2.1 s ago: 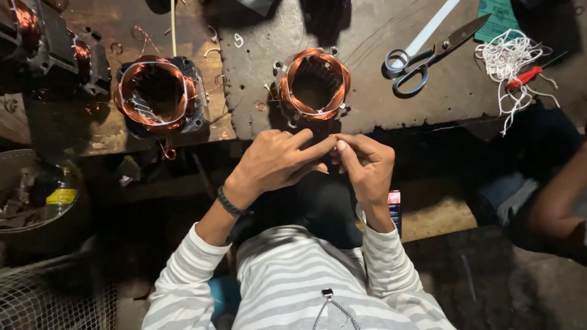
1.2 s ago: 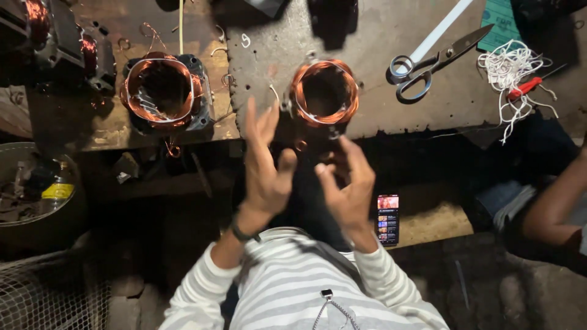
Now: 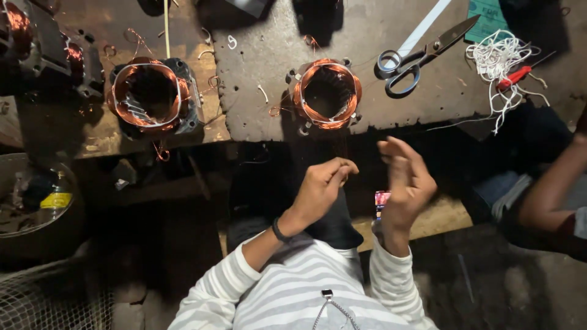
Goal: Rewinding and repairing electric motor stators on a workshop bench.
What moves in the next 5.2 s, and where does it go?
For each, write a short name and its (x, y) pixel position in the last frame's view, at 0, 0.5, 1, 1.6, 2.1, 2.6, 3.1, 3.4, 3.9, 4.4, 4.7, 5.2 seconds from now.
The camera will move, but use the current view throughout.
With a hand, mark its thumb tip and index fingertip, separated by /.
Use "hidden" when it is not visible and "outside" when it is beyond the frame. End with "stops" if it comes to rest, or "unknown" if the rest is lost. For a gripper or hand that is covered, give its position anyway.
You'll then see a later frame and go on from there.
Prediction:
left hand: (348, 168)/(354, 171) (322, 158)/(344, 141) (333, 162)/(341, 143) (335, 185)/(343, 147) (329, 174)/(341, 144) (303, 177)/(270, 123) (271, 92)/(245, 38) (305, 148)/(312, 154) (317, 124)/(330, 140) (294, 144)/(336, 125) (329, 135)/(338, 152) (326, 158)/(330, 143)
right hand: (408, 154)/(397, 139) (350, 171)/(343, 154) (334, 163)/(339, 160) (341, 167)/(339, 161) (350, 151)/(344, 147) (335, 144)/(346, 123) (274, 172)/(295, 128) (316, 117)/(341, 85) (395, 147)/(378, 138) (338, 155)/(332, 150) (368, 159)/(360, 152) (346, 148)/(343, 136)

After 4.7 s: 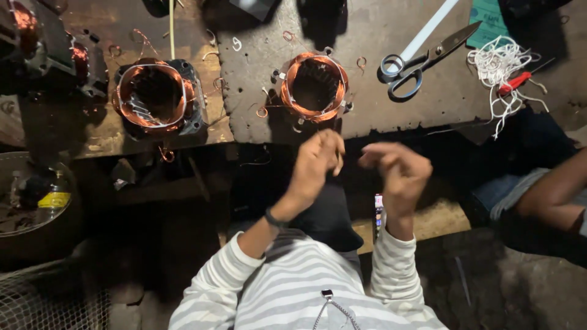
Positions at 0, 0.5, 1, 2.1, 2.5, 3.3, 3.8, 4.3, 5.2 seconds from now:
copper-wound stator with white binding: (315, 87) (315, 87) (315, 87) (315, 87) (315, 87) (318, 89) (183, 99) (132, 77) (129, 79)
left hand: (331, 136)/(340, 153) (329, 158)/(333, 144) (331, 143)/(340, 134) (332, 170)/(340, 137) (329, 167)/(340, 136) (291, 198)/(288, 183) (295, 201)/(291, 189) (291, 204)/(286, 194) (295, 203)/(291, 192)
right hand: (370, 160)/(363, 153) (348, 148)/(346, 137) (352, 124)/(352, 120) (346, 144)/(338, 138) (345, 142)/(338, 139) (345, 124)/(336, 111) (244, 137)/(214, 114) (203, 114)/(165, 94) (196, 110)/(165, 98)

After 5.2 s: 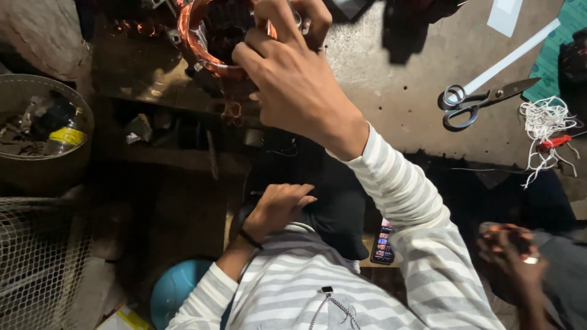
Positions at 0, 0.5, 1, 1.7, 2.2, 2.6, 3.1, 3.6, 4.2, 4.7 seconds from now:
copper-wound stator without binding: hidden hidden hidden hidden hidden (376, 114) (401, 111) (401, 105) (403, 108) (407, 108)
left hand: (314, 201)/(311, 190) (312, 199)/(307, 191) (314, 196)/(307, 193) (316, 199)/(315, 193) (312, 201)/(309, 199) (352, 184)/(354, 173) (362, 144)/(387, 125) (361, 144)/(384, 129) (380, 147)/(405, 115) (387, 152)/(418, 118)
right hand: (269, 82)/(249, 59) (439, 0)/outside (520, 10)/outside unknown

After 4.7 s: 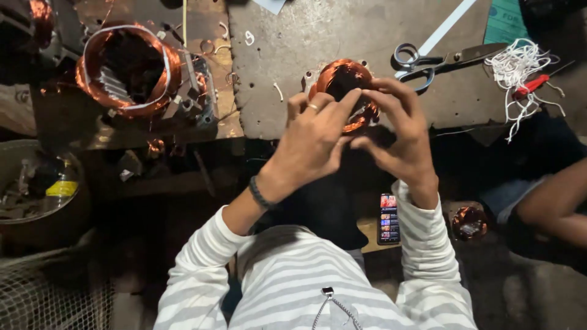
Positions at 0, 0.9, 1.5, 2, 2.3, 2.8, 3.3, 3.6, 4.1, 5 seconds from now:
copper-wound stator without binding: (343, 95) (343, 96) (343, 96) (339, 95) (347, 102) (350, 98) (348, 95) (346, 95) (340, 96) (335, 85)
left hand: (341, 142)/(357, 102) (311, 147)/(325, 138) (284, 151)/(293, 143) (313, 134)/(326, 115) (345, 114)/(361, 75) (352, 81)/(373, 67) (354, 80)/(373, 65) (343, 77)/(362, 62) (335, 74)/(353, 57) (337, 46)/(356, 14)
right hand: (347, 147)/(370, 91) (447, 135)/(450, 137) (298, 143)/(303, 131) (383, 166)/(389, 149) (344, 135)/(351, 99) (347, 137)/(344, 114) (341, 140)/(343, 116) (344, 138)/(343, 116) (352, 136)/(335, 115) (342, 117)/(351, 81)

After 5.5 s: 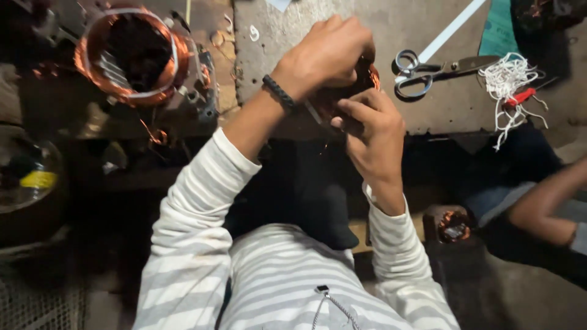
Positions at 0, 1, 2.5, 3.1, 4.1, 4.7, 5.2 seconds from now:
copper-wound stator without binding: (343, 89) (338, 80) (330, 86) (329, 80) (333, 80) (337, 78) (331, 86)
left hand: (350, 63)/(368, 57) (322, 73)/(326, 57) (341, 69)/(354, 62) (324, 59)/(322, 38) (342, 60)/(358, 49) (326, 69)/(360, 47) (331, 52)/(339, 24)
right hand: (342, 122)/(342, 103) (364, 113)/(362, 85) (326, 133)/(324, 106) (383, 102)/(386, 70) (332, 123)/(327, 99) (332, 127)/(322, 98) (362, 116)/(365, 81)

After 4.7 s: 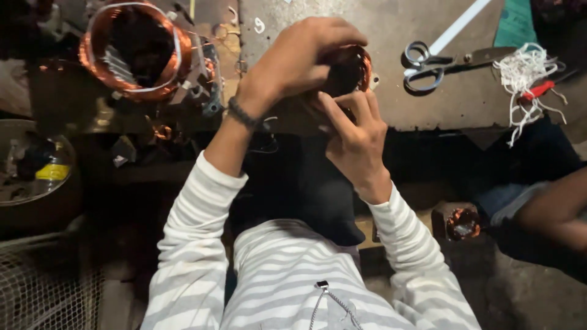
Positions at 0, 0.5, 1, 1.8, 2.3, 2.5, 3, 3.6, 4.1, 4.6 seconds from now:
copper-wound stator without binding: (338, 75) (332, 84) (331, 85) (333, 75) (334, 78) (339, 74) (347, 80) (345, 79) (349, 79) (352, 79)
left hand: (327, 67)/(361, 43) (331, 49)/(338, 21) (335, 62)/(363, 52) (308, 122)/(322, 106) (332, 116)/(328, 100) (331, 118)/(333, 98) (341, 122)/(349, 97) (348, 121)/(341, 111) (354, 127)/(357, 100) (318, 145)/(358, 99)
right hand: (333, 125)/(322, 95) (363, 113)/(365, 77) (330, 127)/(324, 101) (333, 126)/(332, 79) (336, 113)/(332, 87) (339, 113)/(342, 86) (389, 120)/(408, 90) (366, 115)/(342, 88) (382, 106)/(399, 77) (336, 134)/(385, 93)

